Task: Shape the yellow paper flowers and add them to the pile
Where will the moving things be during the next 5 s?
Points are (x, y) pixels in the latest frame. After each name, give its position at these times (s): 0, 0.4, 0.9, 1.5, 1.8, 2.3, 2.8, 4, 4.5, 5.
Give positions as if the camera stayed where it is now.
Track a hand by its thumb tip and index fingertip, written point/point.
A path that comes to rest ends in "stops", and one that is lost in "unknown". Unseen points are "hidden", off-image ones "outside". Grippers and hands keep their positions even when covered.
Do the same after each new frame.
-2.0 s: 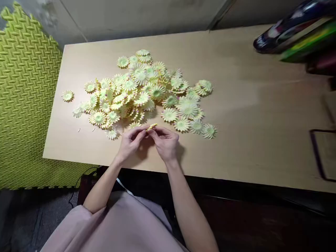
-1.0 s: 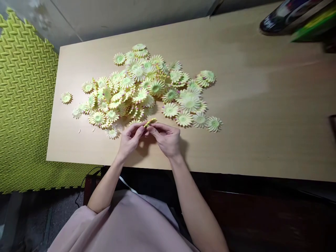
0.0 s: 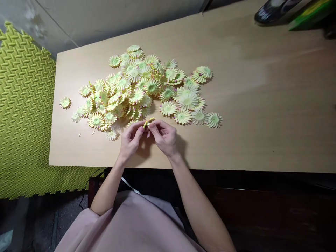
stack of yellow paper flowers: (149, 122) (147, 123) (138, 124) (137, 122) (142, 123) stops
pale yellow paper flower: hidden hidden (148, 129) (153, 112) (156, 103) stops
left hand: (144, 129)/(146, 123) (146, 129)/(143, 125) (134, 124)/(132, 126) (132, 124)/(132, 125) (138, 125)/(137, 126) (139, 126)/(138, 127) (141, 128)/(145, 123) (143, 127)/(141, 128) stops
right hand: (149, 125)/(148, 130) (146, 128)/(145, 132) (154, 130)/(153, 133) (213, 108)/(209, 105) (143, 131)/(143, 130) (143, 127)/(142, 127) (143, 128)/(143, 125) (144, 127)/(143, 130) (143, 129)/(141, 128) (144, 129)/(141, 128)

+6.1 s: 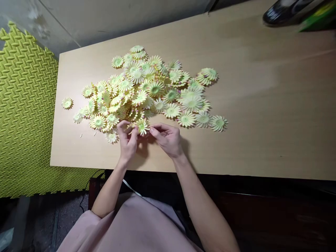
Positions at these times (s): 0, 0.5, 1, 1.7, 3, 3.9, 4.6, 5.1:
pale yellow paper flower: hidden hidden hidden hidden hidden hidden (147, 129) (213, 143)
left hand: (138, 128)/(134, 124) (142, 127)/(142, 129) (140, 128)/(141, 130) (142, 128)/(137, 127) (141, 128)/(140, 131) (138, 127)/(134, 130) (135, 127)/(132, 131) (135, 126)/(135, 129)
right hand: (149, 129)/(148, 129) (147, 131)/(145, 130) (147, 131)/(145, 131) (147, 131)/(145, 132) (148, 129)/(146, 130) (150, 130)/(148, 130) (154, 131)/(153, 131) (197, 141)/(196, 139)

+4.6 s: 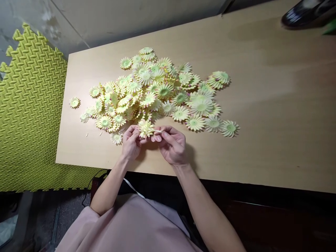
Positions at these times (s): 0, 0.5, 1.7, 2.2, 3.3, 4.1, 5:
stack of yellow paper flowers: (146, 128) (148, 130) (153, 130) (141, 126) (153, 129) (150, 125) (158, 127)
pale yellow paper flower: (155, 131) (227, 148) (204, 105) (204, 105) (204, 105) hidden hidden
pale yellow paper flower: hidden hidden (157, 132) (194, 122) hidden hidden hidden
pale yellow paper flower: hidden hidden hidden hidden (157, 130) (204, 109) hidden
left hand: (143, 128)/(138, 132) (142, 128)/(141, 131) (152, 131)/(147, 135) (139, 128)/(135, 131) (151, 131)/(150, 128) (150, 131)/(139, 125) (153, 134)/(156, 128)
right hand: (162, 133)/(160, 133) (208, 145)/(207, 143) (158, 135)/(157, 136) (195, 127)/(191, 126) (159, 129)/(158, 132) (191, 119)/(188, 116) (156, 132)/(155, 131)

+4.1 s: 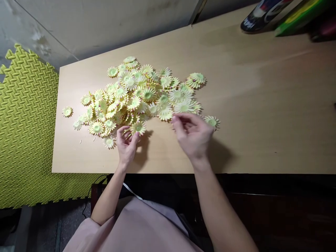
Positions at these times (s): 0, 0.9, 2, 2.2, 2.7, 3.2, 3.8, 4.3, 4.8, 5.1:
stack of yellow paper flowers: (139, 128) (146, 129) (146, 129) (147, 129) (146, 129) (146, 130) stops
left hand: (139, 133)/(129, 128) (142, 136)/(144, 130) (142, 135)/(144, 130) (142, 136)/(145, 131) (141, 136)/(144, 131) (140, 136)/(143, 130) (140, 133)/(140, 132) stops
right hand: (172, 119)/(171, 117) (144, 134)/(144, 133) (145, 133)/(144, 133) (145, 132)/(145, 134) (145, 133)/(145, 132) (146, 133)/(144, 133) (143, 136)/(142, 137) (145, 134)/(141, 135) (144, 134)/(142, 135) (142, 136)/(142, 136)

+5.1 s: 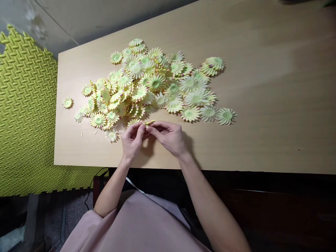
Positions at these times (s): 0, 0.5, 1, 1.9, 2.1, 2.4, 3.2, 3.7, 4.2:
stack of yellow paper flowers: (149, 123) (149, 124) (144, 125) (142, 124) (142, 125) (141, 123) (145, 123) stops
pale yellow paper flower: hidden hidden (149, 127) (177, 97) stops
left hand: (146, 126)/(145, 125) (145, 126)/(144, 125) (139, 124)/(140, 125) (135, 123)/(136, 123) (138, 123)/(136, 123) (141, 124)/(139, 124) (143, 125)/(141, 125) stops
right hand: (147, 129)/(147, 129) (148, 129)/(147, 128) (151, 127)/(150, 130) (179, 106)/(179, 107) (145, 131)/(144, 129) (142, 128)/(141, 127) (144, 128)/(144, 129) (147, 128)/(143, 128) (147, 127)/(144, 128)

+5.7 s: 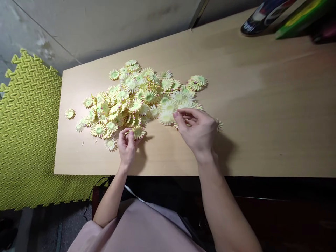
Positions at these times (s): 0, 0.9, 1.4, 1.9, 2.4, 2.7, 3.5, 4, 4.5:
stack of yellow paper flowers: (139, 132) (139, 132) (134, 133) (138, 131) (145, 131) (146, 131) (135, 135) stops
pale yellow paper flower: hidden (142, 135) (168, 116) (167, 118) (167, 118) (167, 118) (167, 118) hidden hidden
pale yellow paper flower: hidden hidden hidden hidden hidden hidden (143, 138) (162, 115) (159, 112)
left hand: (132, 131)/(132, 131) (135, 132)/(134, 133) (128, 131)/(126, 132) (132, 133)/(133, 129) (143, 136)/(144, 132) (144, 136)/(144, 132) (131, 132)/(131, 134) (129, 131)/(128, 132) (130, 132)/(133, 130)
right hand: (174, 114)/(175, 112) (144, 135)/(144, 137) (174, 116)/(172, 119) (151, 129)/(149, 127) (146, 133)/(143, 134) (146, 134)/(143, 133) (145, 138)/(144, 140) (166, 118)/(166, 118) (143, 140)/(144, 138)

